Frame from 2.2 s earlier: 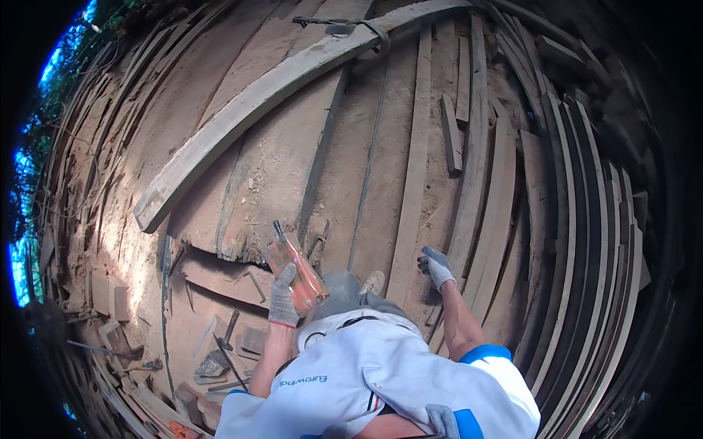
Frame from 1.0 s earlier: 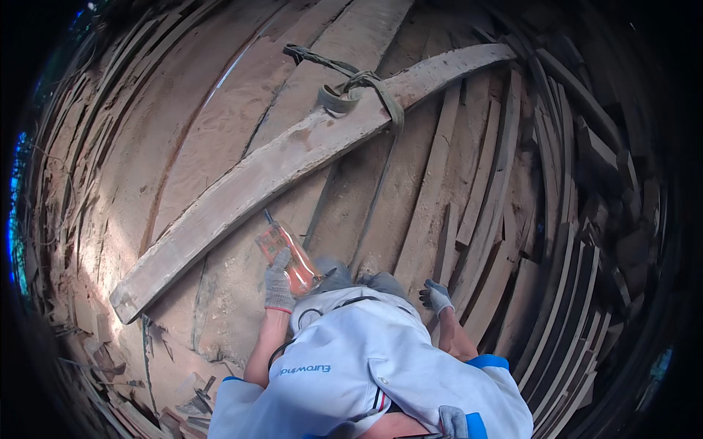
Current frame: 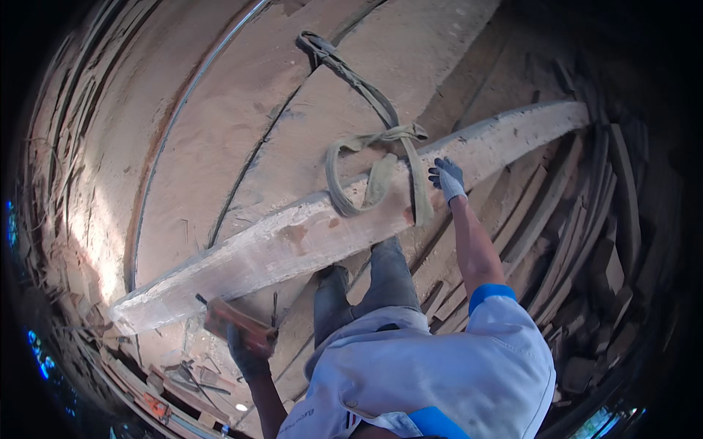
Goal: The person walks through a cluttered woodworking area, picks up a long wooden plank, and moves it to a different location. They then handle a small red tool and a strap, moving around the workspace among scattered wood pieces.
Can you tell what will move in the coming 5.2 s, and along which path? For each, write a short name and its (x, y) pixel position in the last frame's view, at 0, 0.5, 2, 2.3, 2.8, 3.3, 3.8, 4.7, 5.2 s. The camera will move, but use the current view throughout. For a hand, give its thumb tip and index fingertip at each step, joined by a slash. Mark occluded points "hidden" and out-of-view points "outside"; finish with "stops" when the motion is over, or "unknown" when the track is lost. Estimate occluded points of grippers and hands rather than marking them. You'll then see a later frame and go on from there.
orange crane remote control: (242, 327) (301, 321) (338, 334) (326, 366) (317, 404) (324, 394) (330, 385) (318, 368) (319, 360)
olive webbing lifting strap: (387, 134) (390, 146) (371, 148) (363, 163) (328, 343) (294, 341) (294, 341) (273, 337) (271, 327)
left hand: (232, 330)/(238, 317) (286, 320)/(294, 322) (325, 336)/(334, 325) (314, 371)/(312, 354) (315, 413)/(302, 395) (323, 395)/(311, 390) (326, 401)/(312, 385) (326, 377)/(310, 366) (323, 377)/(307, 367)
right hand: (437, 161)/(439, 161) (410, 129)/(413, 133) (371, 131)/(368, 132) (349, 163)/(342, 161) (327, 348)/(302, 350) (307, 367)/(297, 364) (325, 378)/(317, 368) (308, 362)/(309, 361) (310, 342)/(310, 343)

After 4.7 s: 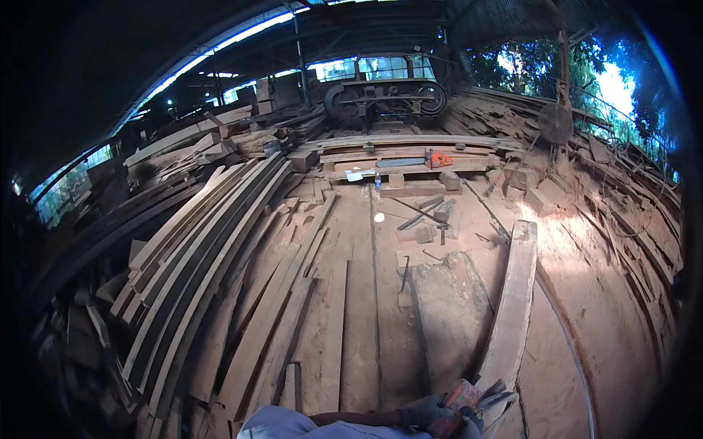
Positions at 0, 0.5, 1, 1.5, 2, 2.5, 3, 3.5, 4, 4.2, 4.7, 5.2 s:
right hand: (461, 407)/(458, 406) (464, 417)/(461, 415) (490, 387)/(498, 374) (462, 417)/(460, 413) stops

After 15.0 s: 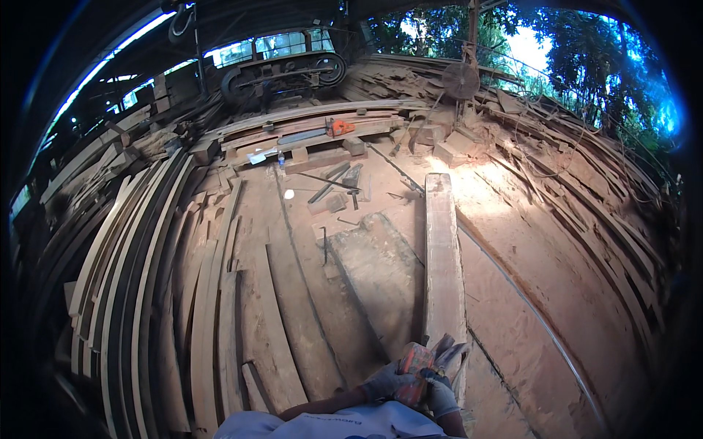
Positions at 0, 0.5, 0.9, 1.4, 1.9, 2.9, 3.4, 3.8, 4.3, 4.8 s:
orange crane remote control: (413, 374) (413, 374) (413, 374) (415, 373) (416, 371) (427, 369) (430, 370) (408, 328) (407, 324) (412, 331)
olive webbing lifting strap: (448, 356) (448, 355) (449, 356) (449, 355) (450, 356) (466, 364) (472, 374) (496, 404) (521, 432) outside
left hand: (413, 377)/(417, 371) (413, 377)/(417, 370) (413, 377)/(418, 371) (414, 375)/(419, 369) (415, 375)/(419, 370) (430, 375)/(436, 366) (427, 369)/(434, 368) (403, 325)/(416, 319) (412, 318)/(418, 315) (415, 318)/(423, 314)
right hand: (427, 374)/(421, 371) (427, 373)/(421, 371) (428, 372)/(422, 370) (427, 372)/(422, 370) (428, 370)/(422, 367) (439, 364)/(432, 361) (453, 373)/(445, 368) (511, 399)/(511, 389) (572, 434)/(580, 407) (588, 427)/(597, 403)

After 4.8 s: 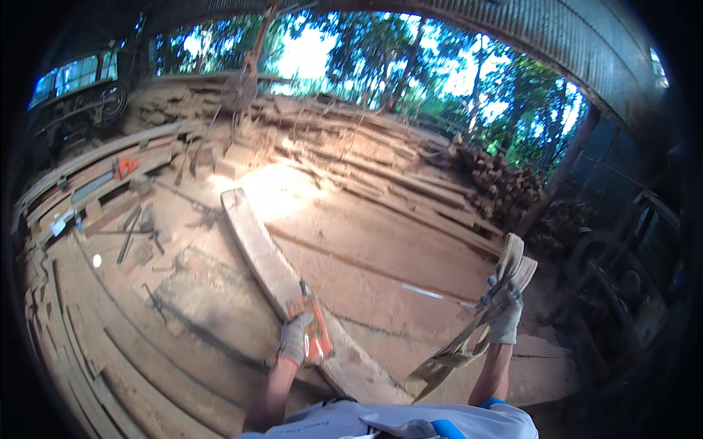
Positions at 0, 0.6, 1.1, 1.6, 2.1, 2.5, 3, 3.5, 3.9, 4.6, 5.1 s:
orange crane remote control: (312, 329) (287, 348) (278, 356) (277, 358) (284, 361) (284, 362) (284, 365) (284, 370) stops
olive webbing lifting strap: (479, 327) (487, 302) (468, 295) (457, 290) (454, 289) (457, 290) (458, 289) (457, 288) (456, 286) (447, 285) (444, 284)
left hand: (308, 317)/(309, 311) (280, 331)/(282, 330) (270, 339)/(271, 338) (268, 340)/(270, 342) (276, 343)/(276, 342) (276, 344)/(275, 343) (277, 348)/(276, 345) (276, 352)/(275, 349) stops
right hand: (510, 288)/(500, 276) (517, 245)/(510, 237) (496, 234)/(487, 228) (483, 233)/(475, 228) (481, 236)/(475, 234) (483, 237)/(477, 233) (487, 238)/(478, 234) (485, 237)/(475, 228) (481, 237)/(473, 229) (472, 235)/(462, 227) (466, 234)/(457, 225)

